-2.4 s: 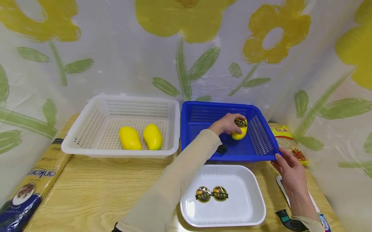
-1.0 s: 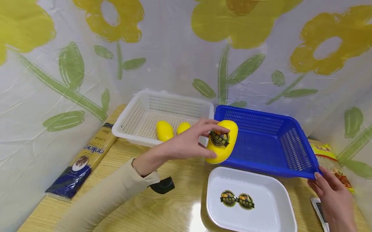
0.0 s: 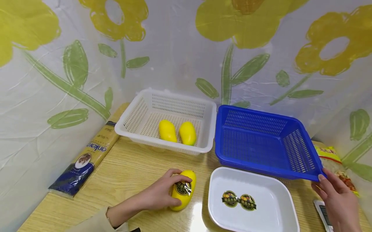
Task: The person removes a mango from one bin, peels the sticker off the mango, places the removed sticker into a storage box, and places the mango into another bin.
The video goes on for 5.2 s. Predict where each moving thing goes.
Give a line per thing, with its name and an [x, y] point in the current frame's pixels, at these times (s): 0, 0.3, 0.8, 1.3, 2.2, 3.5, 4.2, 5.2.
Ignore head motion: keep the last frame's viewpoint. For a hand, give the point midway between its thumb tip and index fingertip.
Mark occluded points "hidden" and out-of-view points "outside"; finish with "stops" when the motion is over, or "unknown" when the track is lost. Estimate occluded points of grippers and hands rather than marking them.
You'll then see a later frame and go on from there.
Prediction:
yellow mango: [183, 190] [186, 188] [187, 187] [188, 188] stops
round black and gold sticker: [184, 188] [186, 184] [187, 182] [189, 183] [192, 182] [191, 186] [192, 186] [203, 174]
left hand: [181, 190] [184, 186] [185, 184] stops
right hand: [315, 168] [314, 168] [317, 167] [285, 154] [197, 177] [186, 178] [188, 178] [205, 170]

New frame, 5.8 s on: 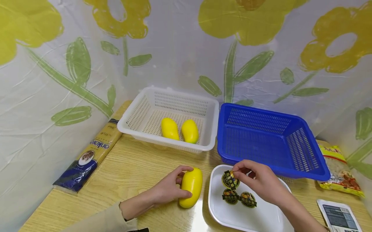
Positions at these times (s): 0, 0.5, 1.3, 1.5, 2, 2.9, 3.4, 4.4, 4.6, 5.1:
round black and gold sticker: [230, 180] [242, 181] [255, 195] [261, 198] [266, 205] [265, 204] stops
right hand: [228, 173] [237, 175] [250, 186] [253, 190] [257, 196] [255, 196] [255, 196] [257, 200] [256, 199] [253, 196]

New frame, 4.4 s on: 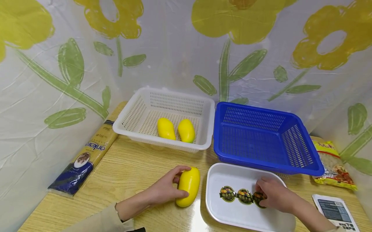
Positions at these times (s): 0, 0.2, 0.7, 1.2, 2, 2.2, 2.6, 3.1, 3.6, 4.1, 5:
yellow mango: [188, 187] [188, 187] [188, 187] [185, 182] [183, 184] [183, 184] [183, 184] [179, 185] [176, 185] [178, 181] [188, 169]
left hand: [186, 179] [186, 179] [185, 179] [182, 174] [140, 134] [112, 117] [115, 123] stops
right hand: [253, 197] [253, 197] [250, 193] [240, 182] [209, 175] [198, 174] [184, 181] [176, 183] [170, 185] [171, 182] [182, 167]

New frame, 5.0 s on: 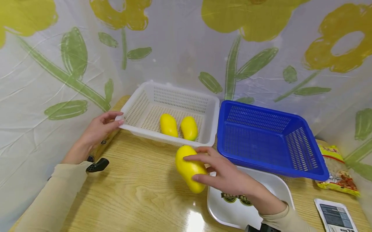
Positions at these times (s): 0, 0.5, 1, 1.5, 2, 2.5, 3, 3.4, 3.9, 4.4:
yellow mango: [191, 169] [212, 130] [213, 111] [203, 106] [198, 107] [196, 113] [193, 121] [192, 125] stops
yellow mango: [189, 128] [189, 128] [189, 128] [189, 128] [189, 128] [188, 128] [181, 129] [178, 129] stops
yellow mango: [169, 126] [169, 126] [169, 126] [169, 126] [169, 126] [169, 126] [164, 125] [160, 125] stops
right hand: [185, 166] [207, 126] [207, 106] [197, 102] [190, 104] [188, 110] [187, 114] [186, 121] stops

